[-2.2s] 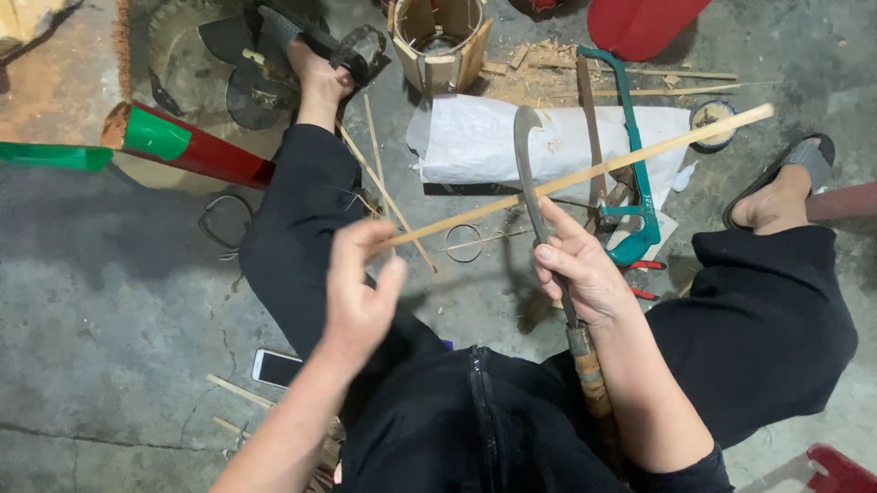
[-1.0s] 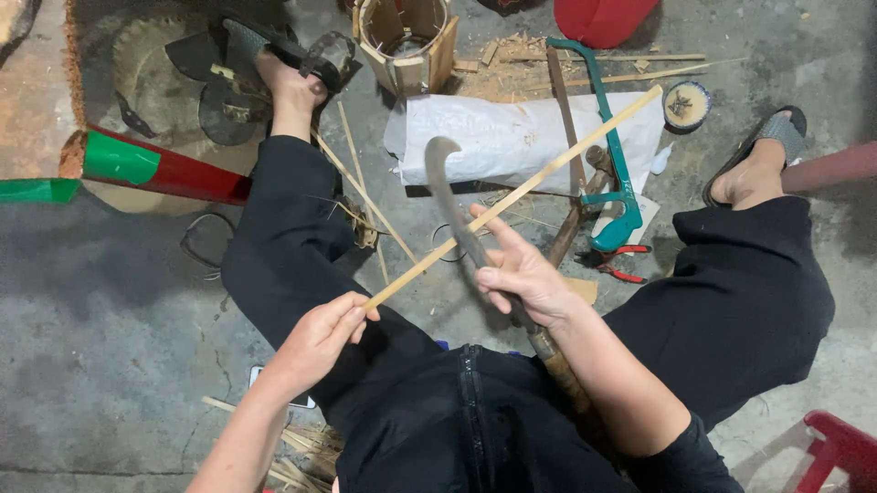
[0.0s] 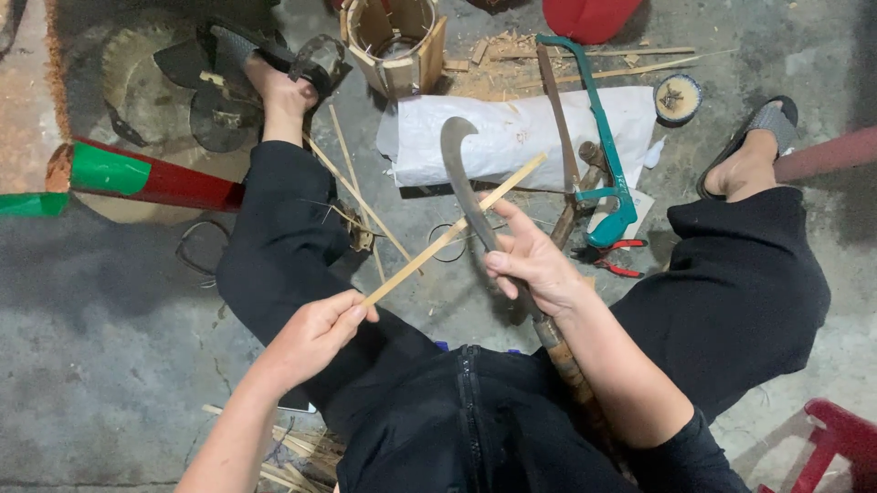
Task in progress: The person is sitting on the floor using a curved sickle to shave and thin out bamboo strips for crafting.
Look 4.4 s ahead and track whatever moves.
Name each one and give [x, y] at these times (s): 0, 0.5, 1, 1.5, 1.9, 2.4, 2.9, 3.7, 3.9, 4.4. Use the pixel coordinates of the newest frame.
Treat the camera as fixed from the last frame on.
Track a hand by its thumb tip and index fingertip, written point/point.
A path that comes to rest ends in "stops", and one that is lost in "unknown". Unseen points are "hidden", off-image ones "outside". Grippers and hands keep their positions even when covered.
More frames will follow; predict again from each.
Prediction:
curved sickle with wooden handle: [495, 252] [484, 257] [485, 255] [503, 241] [532, 248] [542, 248] [582, 235] [638, 227] [649, 229] [641, 231]
long thin bamboo strip: [408, 268] [358, 311] [353, 326] [338, 319] [108, 269] [302, 218] [478, 155] [510, 185] [492, 168] [471, 155]
left hand: [357, 307]/[372, 323] [385, 291]/[398, 308] [390, 295]/[400, 311] [368, 297]/[379, 301] [118, 250]/[72, 251] [208, 235]/[206, 234] [474, 218]/[479, 180] [580, 193]/[587, 205] [581, 189]/[584, 202] [583, 190]/[582, 196]
right hand: [484, 261]/[485, 194] [480, 267]/[477, 211] [480, 265]/[475, 215] [497, 241]/[497, 192] [522, 249]/[504, 200] [527, 273]/[511, 164] [556, 251]/[566, 168] [646, 272]/[611, 248] [659, 274]/[622, 254] [646, 272]/[614, 253]

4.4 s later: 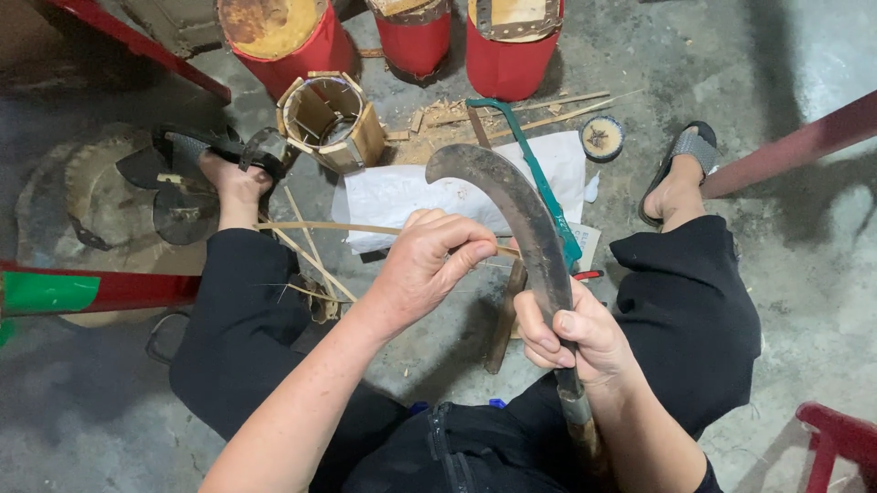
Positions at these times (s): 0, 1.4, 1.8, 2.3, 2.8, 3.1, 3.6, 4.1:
curved sickle with wooden handle: [550, 277] [548, 278] [542, 275] [546, 272] [539, 271] [571, 247] [524, 259] [556, 265]
long thin bamboo strip: [388, 230] [397, 253] [401, 269] [413, 288] [427, 299] [434, 299] [387, 317] [398, 297]
left hand: [496, 245]/[500, 249] [498, 254]/[503, 262] [494, 258]/[501, 270] [492, 267]/[504, 276] [480, 260]/[506, 263] [456, 287]/[480, 287] [473, 258]/[486, 257] [487, 262]/[500, 273]
right hand: [559, 315]/[532, 299] [550, 320]/[537, 322] [543, 313]/[538, 323] [545, 306]/[516, 293] [540, 303]/[516, 289] [569, 273]/[531, 214] [531, 273]/[498, 269] [579, 273]/[535, 297]

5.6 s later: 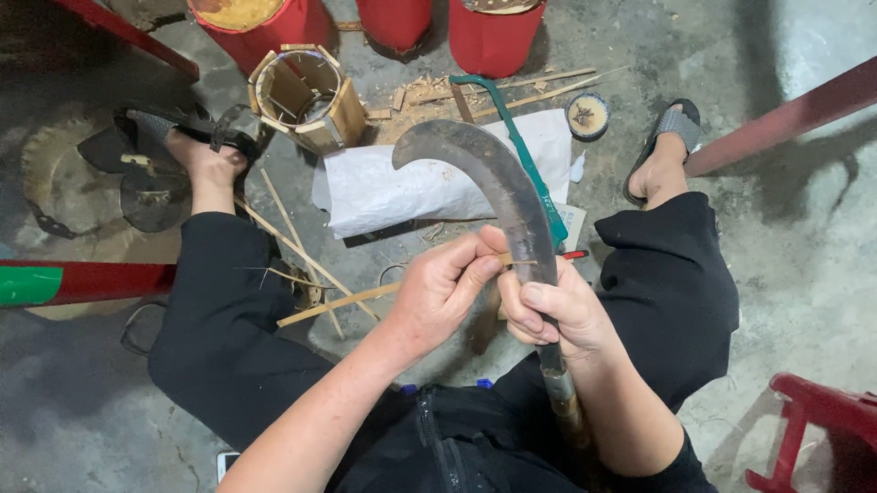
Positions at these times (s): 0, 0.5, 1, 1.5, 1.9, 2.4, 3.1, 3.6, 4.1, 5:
curved sickle with wooden handle: [533, 256] [522, 264] [585, 240] [554, 250] [560, 249] stops
long thin bamboo strip: [400, 288] [459, 270] [410, 274] [384, 278] [380, 271] [369, 262] [367, 250] [369, 252] [370, 255] [390, 272]
left hand: [498, 259]/[503, 273] [475, 264]/[487, 283] [449, 255]/[453, 276] [470, 239]/[486, 242] [479, 237]/[481, 259] [479, 239]/[476, 261] [484, 236]/[479, 259] [483, 238]/[480, 260] [483, 239]/[479, 264] [490, 245]/[482, 273]
right hand: [520, 282]/[501, 294] [515, 288]/[507, 311] [578, 264]/[553, 275] [544, 269]/[503, 281] [550, 291]/[513, 217] [554, 288]/[512, 261] [550, 289]/[533, 290] [550, 289]/[536, 289] [553, 294]/[511, 235] [540, 289]/[506, 240]

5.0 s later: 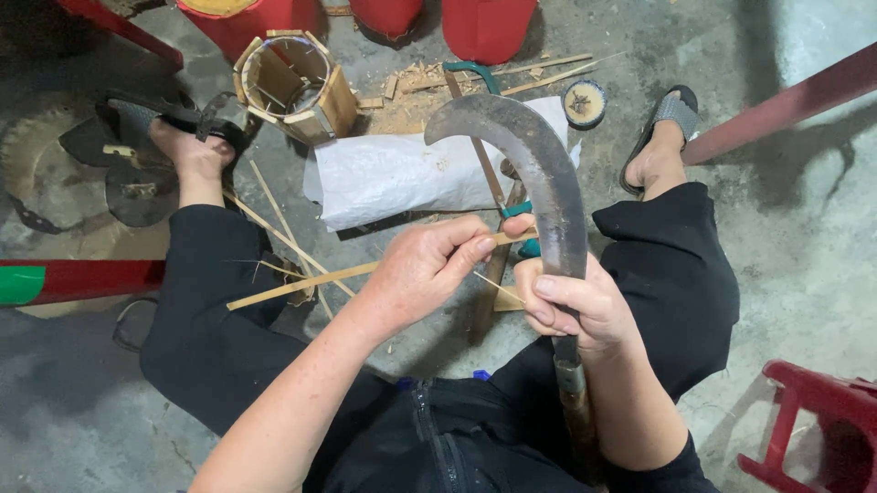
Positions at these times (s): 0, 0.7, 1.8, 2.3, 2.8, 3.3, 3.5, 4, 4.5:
curved sickle with wooden handle: [563, 244] [562, 241] [557, 241] [556, 244] [578, 246] [590, 257] [566, 254] [554, 247] [553, 247]
long thin bamboo strip: [384, 266] [389, 274] [384, 271] [372, 260] [403, 267] [434, 279] [402, 271] [397, 261] [396, 264]
left hand: [486, 237]/[478, 265] [487, 245]/[477, 272] [489, 255]/[481, 267] [497, 257]/[479, 263] [515, 251]/[494, 271] [519, 256]/[510, 283] [503, 258]/[490, 274] [494, 263]/[487, 269] [496, 249]/[490, 269]
right hand: [538, 281]/[503, 232] [533, 281]/[507, 227] [531, 274]/[501, 235] [533, 281]/[501, 235] [549, 277]/[518, 233] [557, 280]/[539, 287] [540, 286]/[510, 247] [539, 278]/[502, 240] [532, 275]/[499, 258]

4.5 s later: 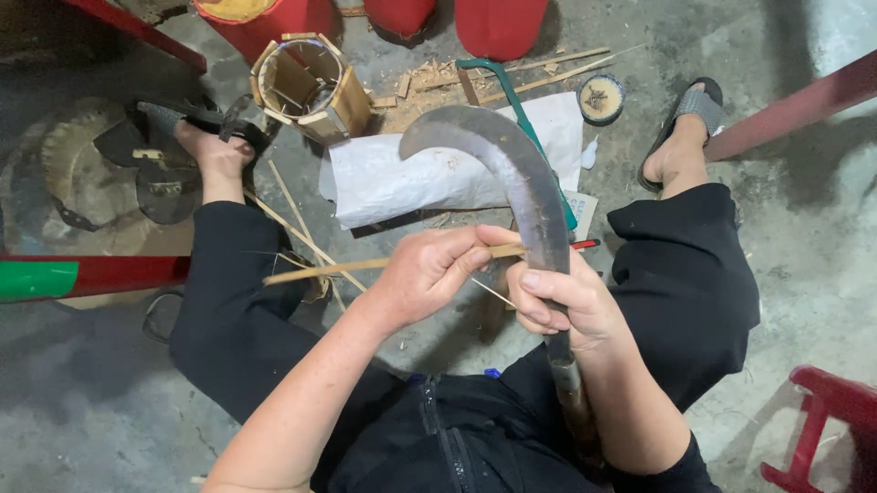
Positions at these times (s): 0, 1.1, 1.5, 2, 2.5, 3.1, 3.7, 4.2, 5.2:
curved sickle with wooden handle: [547, 246] [501, 236] [458, 246] [475, 241] [486, 233] [514, 201] [611, 172] [510, 221] [509, 253]
long thin bamboo strip: [391, 263] [401, 218] [394, 228] [371, 265] [376, 254] [401, 242] [453, 219] [388, 274] [411, 254]
left hand: [490, 248]/[484, 268] [488, 249]/[467, 252] [444, 250]/[431, 264] [416, 256]/[409, 275] [297, 285]/[293, 299] [343, 280]/[347, 255] [321, 280]/[321, 270] [463, 212]/[477, 231] [472, 231]/[480, 230]
right hand: [525, 275]/[493, 258] [480, 245]/[463, 250] [437, 260]/[439, 273] [458, 257]/[433, 228] [464, 248]/[442, 209] [498, 211]/[483, 232] [588, 195]/[568, 138] [494, 237]/[462, 218] [487, 279]/[483, 278]

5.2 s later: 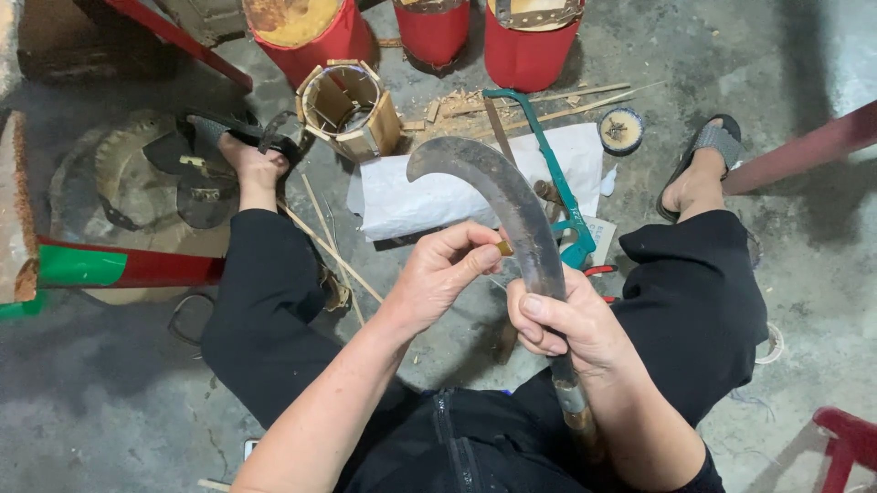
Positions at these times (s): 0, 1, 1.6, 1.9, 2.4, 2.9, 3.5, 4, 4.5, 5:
long thin bamboo strip: [445, 267] [448, 267] [441, 270] [428, 279] [425, 283] [422, 288] [434, 290] [415, 293] [398, 281] [414, 287]
left hand: [502, 249]/[510, 249] [512, 254]/[517, 255] [507, 257]/[510, 265] [499, 260]/[501, 272] [497, 264]/[499, 276] [496, 263]/[495, 279] [492, 258]/[490, 290] [491, 263]/[483, 292] [498, 261]/[487, 284] [482, 264]/[472, 291]
right hand: [520, 294]/[516, 294] [524, 294]/[522, 290] [524, 307]/[499, 248] [517, 309]/[492, 249] [506, 292]/[521, 322] [505, 295]/[517, 315] [521, 305]/[492, 244] [516, 296]/[532, 327] [517, 291]/[530, 326] [529, 295]/[502, 248]

